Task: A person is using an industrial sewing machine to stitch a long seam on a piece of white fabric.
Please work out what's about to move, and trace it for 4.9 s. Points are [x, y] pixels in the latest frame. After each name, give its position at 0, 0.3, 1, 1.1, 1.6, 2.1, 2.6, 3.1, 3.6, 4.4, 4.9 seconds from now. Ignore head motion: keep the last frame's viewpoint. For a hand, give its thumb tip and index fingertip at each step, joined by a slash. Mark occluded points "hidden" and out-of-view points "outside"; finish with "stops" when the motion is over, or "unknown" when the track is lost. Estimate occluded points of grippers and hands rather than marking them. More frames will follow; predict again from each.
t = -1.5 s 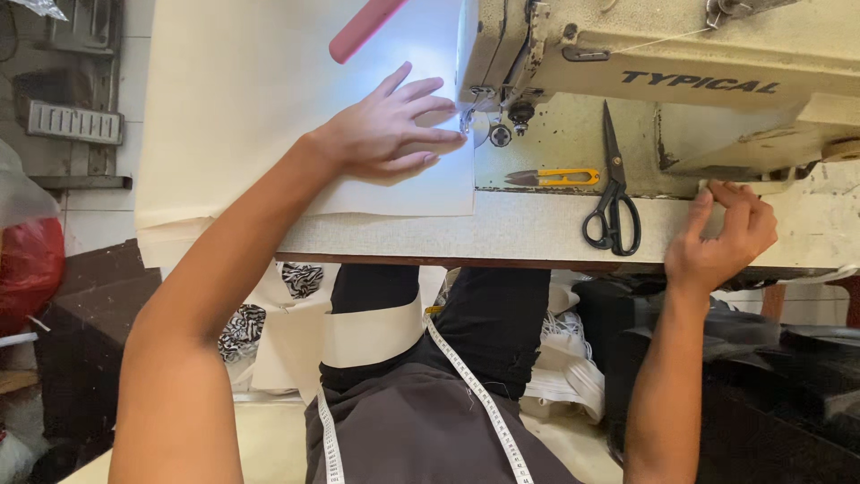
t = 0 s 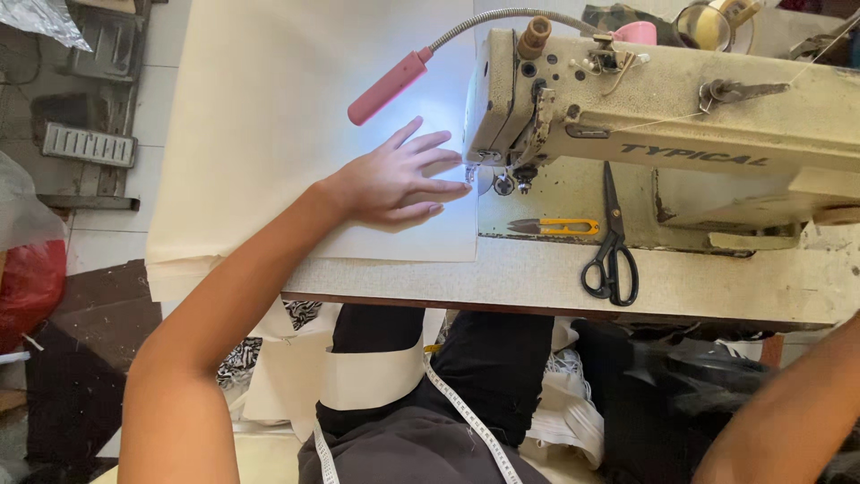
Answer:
white fabric piece with zipper strip: [309, 128] [301, 138] [282, 179] [285, 169] [285, 132] [282, 134] [286, 135] [284, 130] [279, 148] [282, 164] [281, 144]
yellow thread snips: [556, 227] [556, 227] [468, 230] [462, 230] [450, 211] [458, 206] [469, 202] [445, 201] [562, 214] [455, 206] [444, 206]
left hand: [439, 210]/[469, 193] [423, 224]/[452, 207] [418, 259]/[433, 198] [422, 255]/[428, 197] [423, 247]/[429, 192] [424, 244]/[436, 181] [420, 244]/[416, 181] [422, 242]/[418, 172] [423, 239]/[414, 179] [419, 255]/[442, 165] [415, 262]/[447, 159]

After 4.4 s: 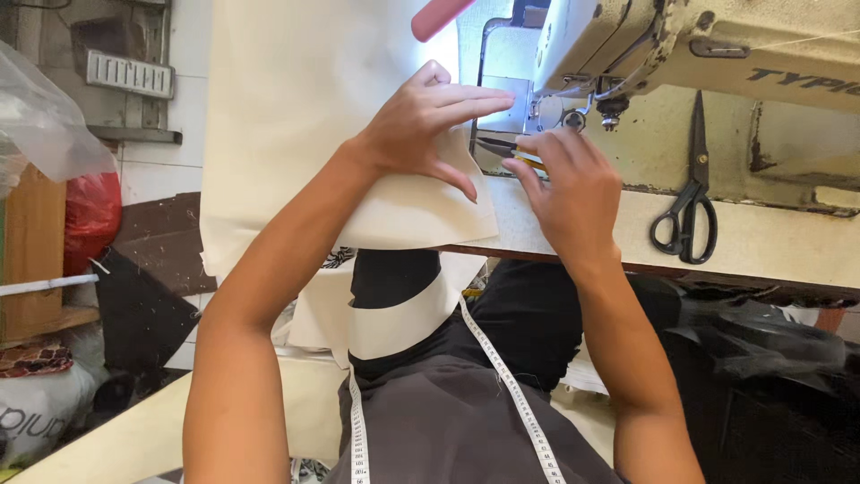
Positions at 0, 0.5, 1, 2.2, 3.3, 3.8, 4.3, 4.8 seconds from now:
white fabric piece with zipper strip: [329, 101] [329, 77] [332, 76] [334, 126] [324, 213] [278, 288] [222, 305] [188, 322]
yellow thread snips: [520, 155] [505, 153] [604, 162] [646, 162] stops
left hand: [474, 208]/[509, 105] [470, 217]/[517, 97] [486, 191]/[519, 108] [482, 204]/[465, 140] [352, 80]/[329, 66] [219, 182]/[242, 191] [195, 273]/[230, 264] [213, 348]/[111, 276]
right hand: [503, 160]/[522, 147] [497, 160]/[506, 142] [584, 165]/[602, 155] [534, 162]/[546, 135] [398, 142]/[377, 139] [285, 282]/[278, 265] [285, 219]/[259, 137] [263, 233]/[243, 243]

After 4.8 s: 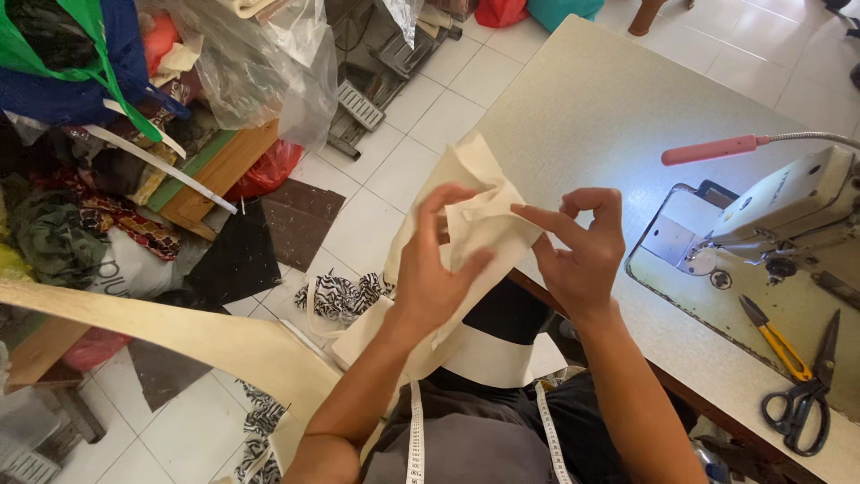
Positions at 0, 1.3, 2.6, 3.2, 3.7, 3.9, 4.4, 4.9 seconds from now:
white fabric piece with zipper strip: [464, 235] [466, 283] [478, 296] [480, 299] [483, 300] [485, 300] [491, 299] [495, 300]
left hand: [497, 249]/[454, 186] [467, 224]/[466, 250] [479, 240]/[476, 268] [485, 247]/[484, 275] [492, 244]/[490, 270] [488, 242]/[487, 269] [494, 246]/[493, 273] [494, 249]/[494, 276]
right hand: [529, 214]/[523, 211] [511, 271]/[480, 278] [500, 334]/[497, 310] [502, 330]/[500, 329] [517, 317]/[497, 323] [522, 308]/[501, 316] [536, 306]/[515, 314] [529, 346]/[523, 322]

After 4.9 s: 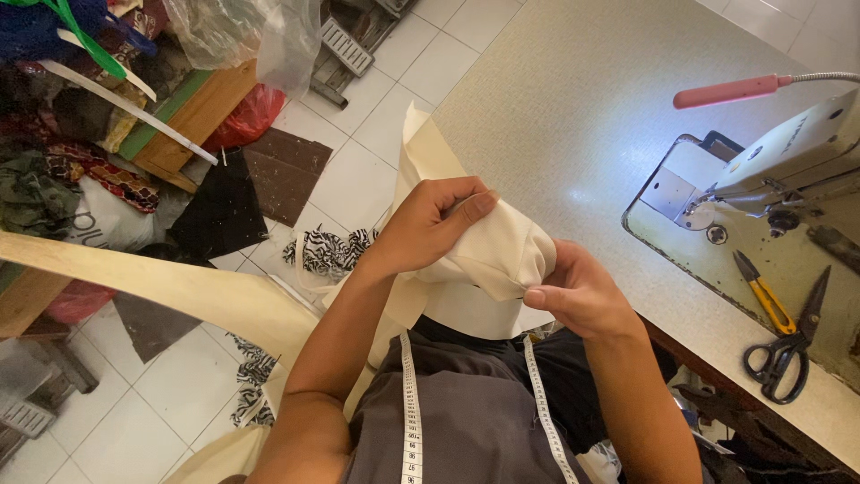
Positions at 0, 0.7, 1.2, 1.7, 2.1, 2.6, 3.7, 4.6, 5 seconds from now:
white fabric piece with zipper strip: [489, 251] [489, 252] [493, 255] [494, 263] [493, 264] [489, 201] [516, 149] [472, 190] [494, 165]
left hand: [490, 196]/[489, 225] [491, 200]/[492, 228] [493, 206]/[493, 231] [501, 215]/[499, 240] [504, 225]/[497, 243] [512, 262]/[528, 243] [487, 188]/[493, 179] [597, 136]/[607, 112] [572, 284]/[555, 182]
right hand: [523, 298]/[517, 274] [514, 303]/[519, 284] [525, 303]/[533, 284] [524, 311]/[535, 298] [517, 298]/[529, 290] [580, 208]/[603, 202] outside/[630, 470] [567, 173]/[580, 181] [615, 139]/[626, 163]

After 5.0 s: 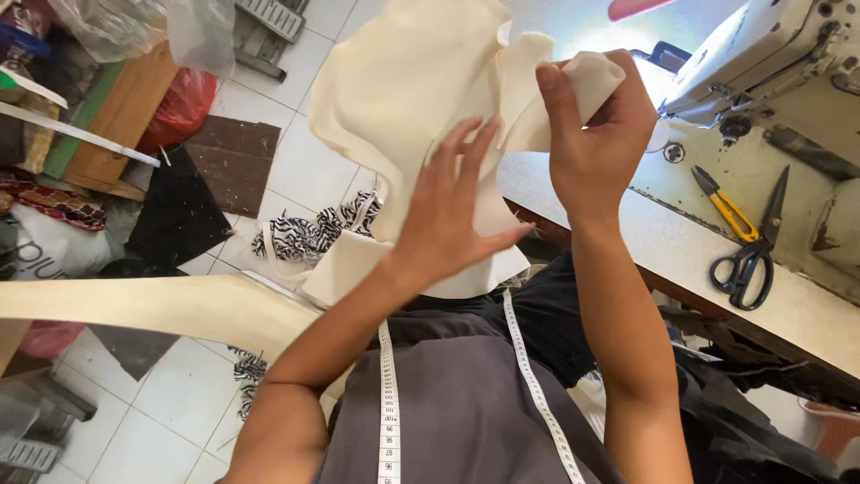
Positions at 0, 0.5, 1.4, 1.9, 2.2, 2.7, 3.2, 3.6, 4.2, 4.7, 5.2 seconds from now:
white fabric piece with zipper strip: [423, 114] [461, 90] [444, 116] [456, 142] [427, 171] [483, 254] [530, 281] [470, 250] [429, 267] [443, 286] [417, 293]
left hand: [533, 230]/[496, 123] [395, 162]/[416, 144] [425, 242]/[433, 178] [371, 245]/[388, 226] [194, 77]/[242, 7] outside [617, 203]/[689, 104] [573, 273]/[624, 265] [553, 346]/[568, 357] [478, 256]/[505, 221] [452, 241]/[447, 234]
right hand: [549, 61]/[566, 88] [694, 9]/[691, 51] [602, 85]/[621, 59] [667, 132]/[680, 117] [662, 205]/[651, 181] [650, 250]/[659, 207] [713, 202]/[683, 171] [603, 188]/[593, 169] [472, 246]/[478, 238] [483, 256]/[491, 255] [459, 282]/[466, 241]

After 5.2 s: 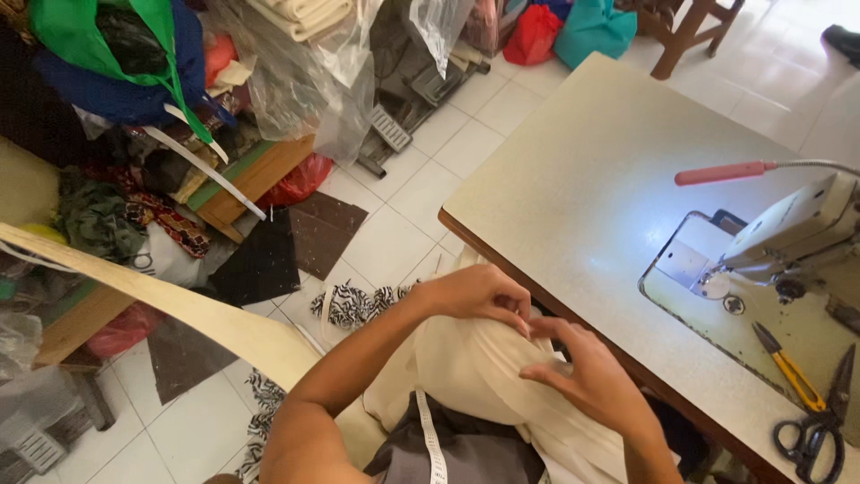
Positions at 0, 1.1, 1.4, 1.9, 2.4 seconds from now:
white fabric piece with zipper strip: [484, 370] [556, 266] [546, 291] [535, 271] [556, 261]
right hand: [524, 370]/[535, 336] [632, 254]/[620, 262] [641, 324]/[652, 321] [654, 328]/[650, 292] [667, 310]/[660, 314]

